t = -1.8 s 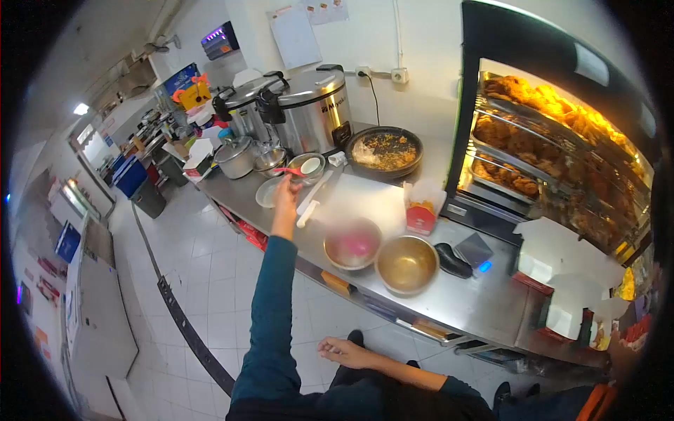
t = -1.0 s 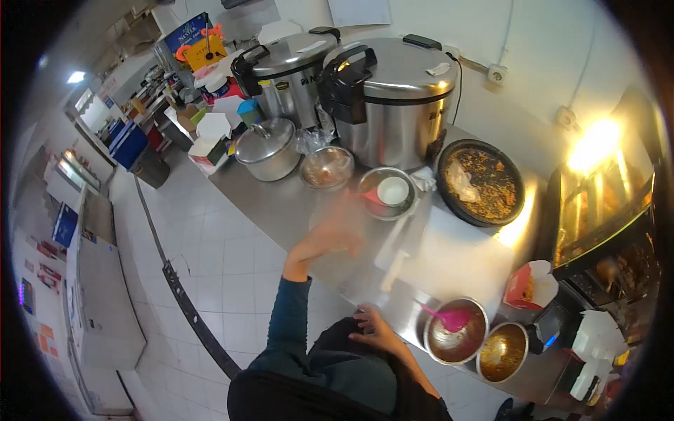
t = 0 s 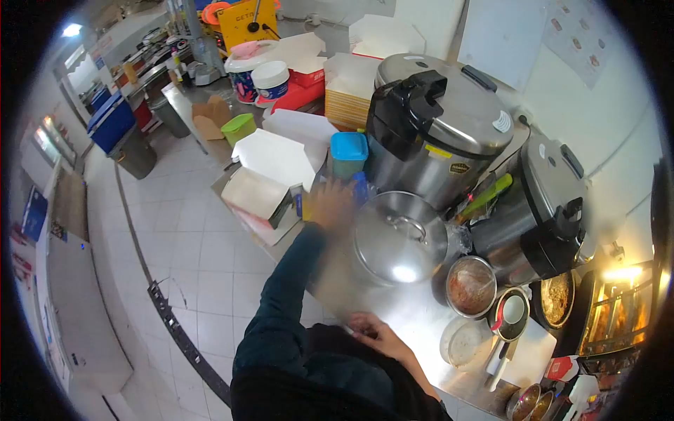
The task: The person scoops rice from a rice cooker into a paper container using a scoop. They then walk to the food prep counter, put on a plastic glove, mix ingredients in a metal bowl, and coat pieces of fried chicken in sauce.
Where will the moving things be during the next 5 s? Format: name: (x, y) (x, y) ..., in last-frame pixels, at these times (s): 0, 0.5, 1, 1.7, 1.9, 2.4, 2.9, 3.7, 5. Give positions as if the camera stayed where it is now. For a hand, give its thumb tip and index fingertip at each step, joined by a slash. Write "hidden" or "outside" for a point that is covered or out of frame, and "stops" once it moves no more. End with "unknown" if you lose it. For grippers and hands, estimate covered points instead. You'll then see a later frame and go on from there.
blue and yellow glove packet: (356, 192) (338, 215) (322, 223) (333, 228) (330, 222) (330, 222) (330, 222) hidden hidden
left hand: (345, 217)/(353, 181) (344, 221)/(332, 189) (333, 221)/(303, 189) (356, 186)/(358, 174) (313, 136)/(341, 134) (469, 351)/(482, 345) outside outside outside
right hand: (355, 336)/(353, 317) (353, 215)/(355, 204) (337, 175)/(340, 179) (438, 178)/(430, 171) (447, 197)/(442, 182) (485, 378)/(503, 367) outside outside outside/(567, 417)

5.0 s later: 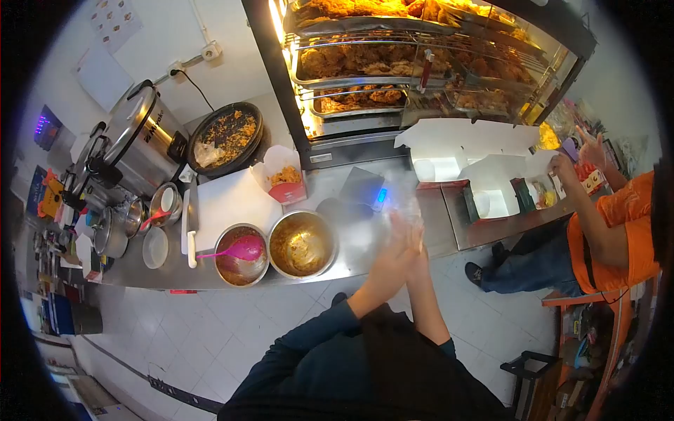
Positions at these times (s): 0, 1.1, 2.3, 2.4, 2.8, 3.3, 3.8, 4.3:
metal bowl with yellow sauce: (302, 244) (302, 244) (337, 224) (371, 201) (408, 199) (409, 193) stops
small digital scale: (364, 189) (364, 189) (395, 202) (398, 209) (411, 236) stops
sliding glass door with handle: (427, 69) (427, 69) (427, 69) (427, 69) (427, 69) (427, 69) (381, 64) (297, 94)
left hand: (414, 258)/(417, 250) (424, 283)/(425, 277) (314, 241)/(326, 239) (346, 216)/(356, 214) (394, 205)/(398, 206) (434, 114)/(435, 99) (403, 84)/(408, 81) (312, 98)/(318, 94)
right hand: (420, 226)/(403, 215) (430, 232)/(395, 209) (383, 217)/(410, 188) (391, 220)/(422, 195) (432, 268)/(467, 270) (474, 233)/(490, 231) (494, 198)/(499, 192) (431, 226)/(434, 210)

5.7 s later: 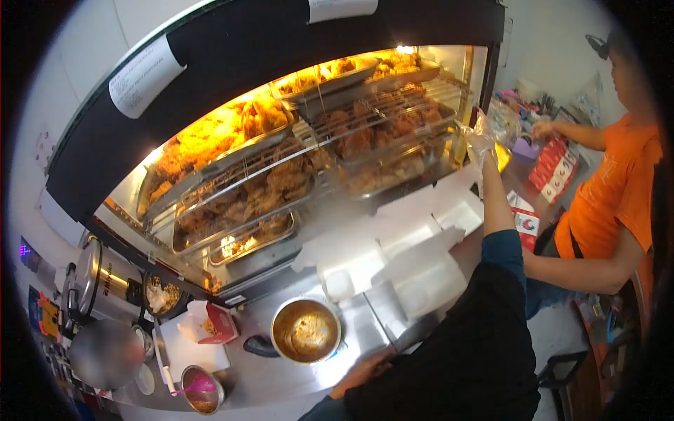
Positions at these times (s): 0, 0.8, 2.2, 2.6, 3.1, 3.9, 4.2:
sliding glass door with handle: (473, 119) (426, 66) (359, 158) stops
handful of fried chicken pieces: hidden hidden hidden (425, 84) (315, 314) (306, 325) (306, 325)
left hand: (389, 365)/(393, 351) (410, 339)/(416, 333) (414, 350)/(419, 341) (403, 361)/(409, 351) (383, 388)/(384, 384) (411, 352)/(414, 344) (410, 351)/(415, 345)
right hand: (463, 123)/(478, 109) (416, 57)/(418, 52) (410, 32)/(408, 34) (423, 69)/(416, 71) (310, 331)/(301, 313) (409, 53)/(414, 49) (407, 52)/(410, 50)

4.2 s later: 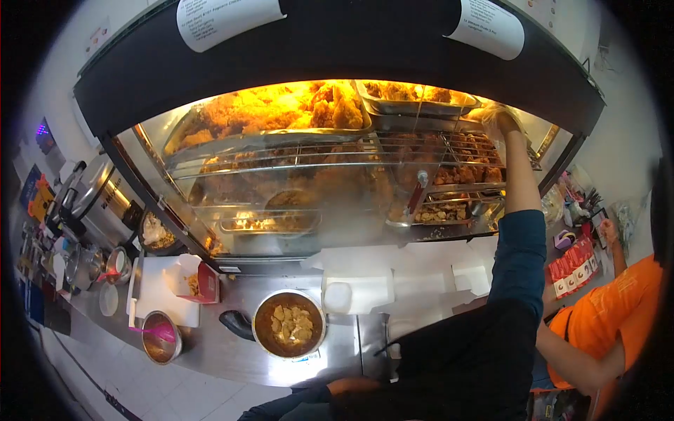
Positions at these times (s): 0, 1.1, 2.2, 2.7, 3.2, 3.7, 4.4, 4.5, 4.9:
metal bowl with yellow sauce: (289, 324) (289, 324) (289, 324) (288, 324) (180, 339) (137, 287) stops
metal bowl with red sauce and pink spoon: (161, 337) (161, 337) (161, 337) (161, 337) (161, 337) (161, 337) (184, 351) (208, 348) (296, 330)
handful of fried chicken pieces: (292, 324) (292, 324) (292, 324) (291, 324) (191, 339) (142, 290) stops
handful of fried chicken pieces: hidden (304, 318) (286, 331) hidden hidden hidden hidden hidden hidden
left hand: (378, 386)/(384, 382) (314, 402)/(325, 400) (314, 400)/(324, 396) (271, 337)/(266, 326) (159, 352)/(166, 346) (121, 294)/(131, 297) (170, 356)/(177, 351) (187, 351)/(198, 351) (274, 340)/(277, 330)
right hand: (500, 104)/(502, 102) (299, 320)/(304, 308) (307, 318)/(311, 299) (341, 321)/(352, 309) (288, 326)/(299, 314) (262, 357)/(272, 348) (244, 372)/(251, 366) (259, 380)/(268, 376) (284, 394)/(295, 391)

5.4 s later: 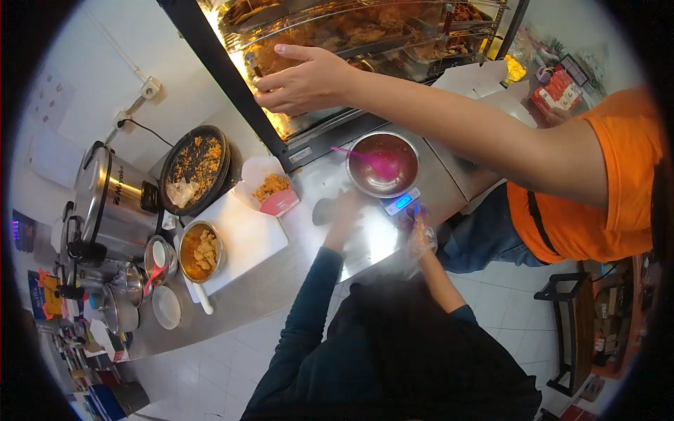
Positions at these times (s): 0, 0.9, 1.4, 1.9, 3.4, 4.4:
left hand: (355, 192)/(343, 190) (348, 271)/(347, 261) (353, 281)/(353, 269) (351, 279)/(352, 267) (346, 281)/(348, 269) (344, 277)/(345, 266)
right hand: (420, 207)/(418, 205) (420, 211)/(422, 209) (422, 217)/(426, 201) (416, 241)/(421, 225) (400, 246)/(403, 237) (393, 238)/(395, 232)

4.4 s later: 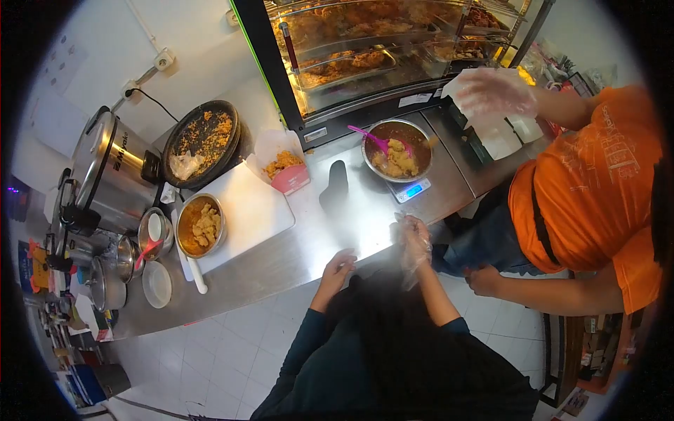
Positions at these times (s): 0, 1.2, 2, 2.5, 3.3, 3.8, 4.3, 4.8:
metal bowl with red sauce and pink spoon: (397, 151) (397, 151) (397, 151) (397, 151) (397, 151) (398, 151) (369, 197) (240, 270)
left hand: (352, 260)/(353, 249) (346, 256)/(349, 248) (344, 256)/(346, 250) (343, 255)/(345, 248) (341, 251)/(344, 246) (331, 251)/(332, 244) (302, 274)/(297, 250) (209, 294)/(209, 269)
right hand: (404, 223)/(405, 218) (402, 220)/(401, 215) (402, 219)/(401, 217) (405, 214)/(403, 212) (398, 206)/(392, 209) (409, 171)/(406, 173) (395, 218)/(394, 206) (264, 283)/(278, 264)

